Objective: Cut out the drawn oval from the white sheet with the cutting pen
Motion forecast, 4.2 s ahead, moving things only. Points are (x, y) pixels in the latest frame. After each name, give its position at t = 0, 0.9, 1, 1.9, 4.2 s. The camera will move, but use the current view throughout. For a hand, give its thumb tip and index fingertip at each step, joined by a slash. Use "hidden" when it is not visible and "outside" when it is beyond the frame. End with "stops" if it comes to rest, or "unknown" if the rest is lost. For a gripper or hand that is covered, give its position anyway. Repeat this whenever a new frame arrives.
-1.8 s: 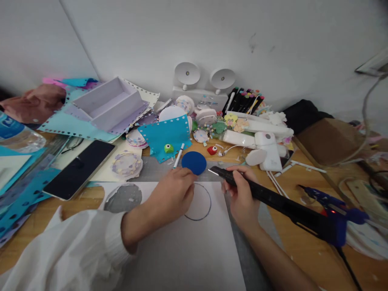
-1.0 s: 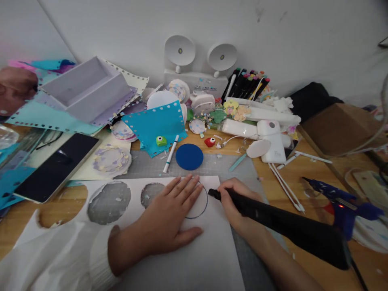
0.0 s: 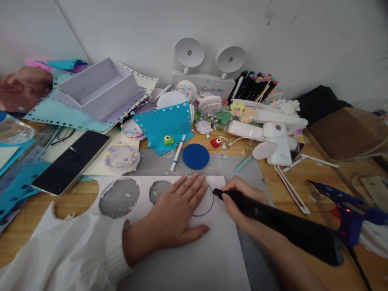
black cutting pen: (277, 222) (243, 260) (233, 260) (307, 220) (257, 251)
left hand: (208, 231)/(210, 186) (206, 225)/(208, 183) (206, 225)/(208, 183) (206, 225)/(208, 184) (196, 280)/(188, 283)
right hand: (224, 195)/(225, 198) (220, 237)/(233, 262) (213, 242)/(221, 269) (314, 196)/(291, 198) (226, 233)/(208, 236)

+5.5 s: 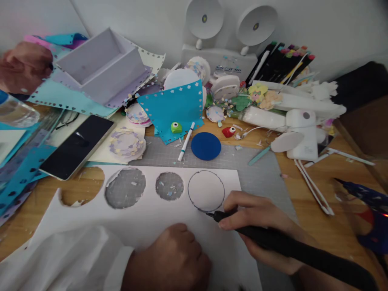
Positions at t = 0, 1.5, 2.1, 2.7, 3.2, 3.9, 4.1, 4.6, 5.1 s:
black cutting pen: (288, 247) hidden (247, 242) (234, 250) (249, 254) (277, 214) (261, 221) (252, 234) (232, 257)
left hand: (203, 264)/(195, 274) (203, 260)/(195, 271) (206, 264)/(194, 270) (205, 263)/(195, 269) (206, 260)/(195, 269) (203, 265)/(194, 267) (204, 265)/(194, 267) (207, 268)/(194, 266) (203, 264)/(199, 262)

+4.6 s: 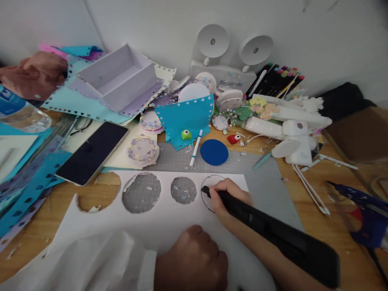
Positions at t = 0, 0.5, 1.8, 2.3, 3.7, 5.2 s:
black cutting pen: (270, 230) (255, 252) (269, 225) (258, 242) (254, 241) (316, 209)
right hand: (211, 190)/(212, 196) (214, 213)/(211, 215) (212, 186)/(216, 192) (210, 197)/(210, 202) (212, 204)/(214, 210) (244, 192)/(244, 190)

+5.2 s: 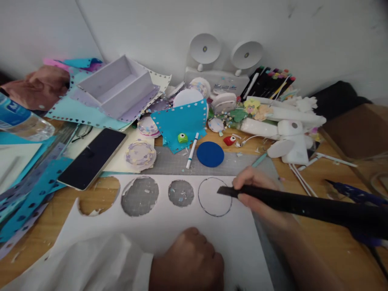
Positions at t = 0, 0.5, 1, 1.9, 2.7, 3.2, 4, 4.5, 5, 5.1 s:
black cutting pen: (303, 207) (302, 198) (333, 204) (307, 235) (313, 238) (312, 241) (334, 233) (309, 210) (289, 206) (289, 206)
left hand: (218, 271)/(208, 273) (216, 265)/(207, 271) (230, 256)/(237, 207) (221, 232)/(233, 198) unknown
right hand: (237, 192)/(237, 191) (244, 170)/(246, 169) (265, 171)/(265, 170) (245, 196)/(244, 195) (247, 198)/(248, 200) (246, 201)/(247, 202) (257, 200)/(259, 206) (250, 211)/(253, 206) (240, 218)/(238, 207) (239, 217)/(239, 204)

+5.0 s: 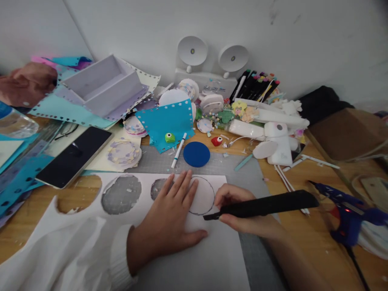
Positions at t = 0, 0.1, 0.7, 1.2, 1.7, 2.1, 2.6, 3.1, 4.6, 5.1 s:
black cutting pen: (264, 206) (264, 207) (264, 213) (263, 209) (263, 203) (262, 201) (288, 181) (283, 217) (281, 230) (291, 227)
left hand: (207, 237)/(198, 183) (207, 237)/(198, 184) (208, 236)/(198, 184) (207, 236)/(198, 184) (207, 236)/(199, 184) (206, 235)/(198, 183) (206, 233)/(204, 187) (202, 232)/(211, 196) stops
right hand: (219, 218)/(217, 207) (218, 218)/(218, 204) (216, 219)/(218, 209) (218, 216)/(223, 210) (221, 213)/(226, 207) (223, 214)/(227, 207) (249, 168)/(247, 178) (228, 187)/(226, 187) (225, 197)/(230, 204) (229, 195)/(230, 200)

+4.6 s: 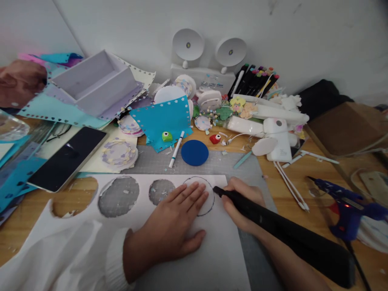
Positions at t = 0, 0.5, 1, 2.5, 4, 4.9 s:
black cutting pen: (281, 229) (291, 226) (283, 206) (286, 232) (258, 193) (293, 238)
left hand: (200, 232)/(209, 195) (200, 232)/(208, 195) (201, 233)/(209, 196) (203, 234)/(210, 196) (204, 235)/(208, 199) (198, 201)/(192, 179)
right hand: (224, 196)/(229, 203) (228, 194)/(229, 199) (221, 190)/(229, 200) (223, 203)/(230, 209) (219, 166)/(216, 161) (229, 179)/(221, 175)

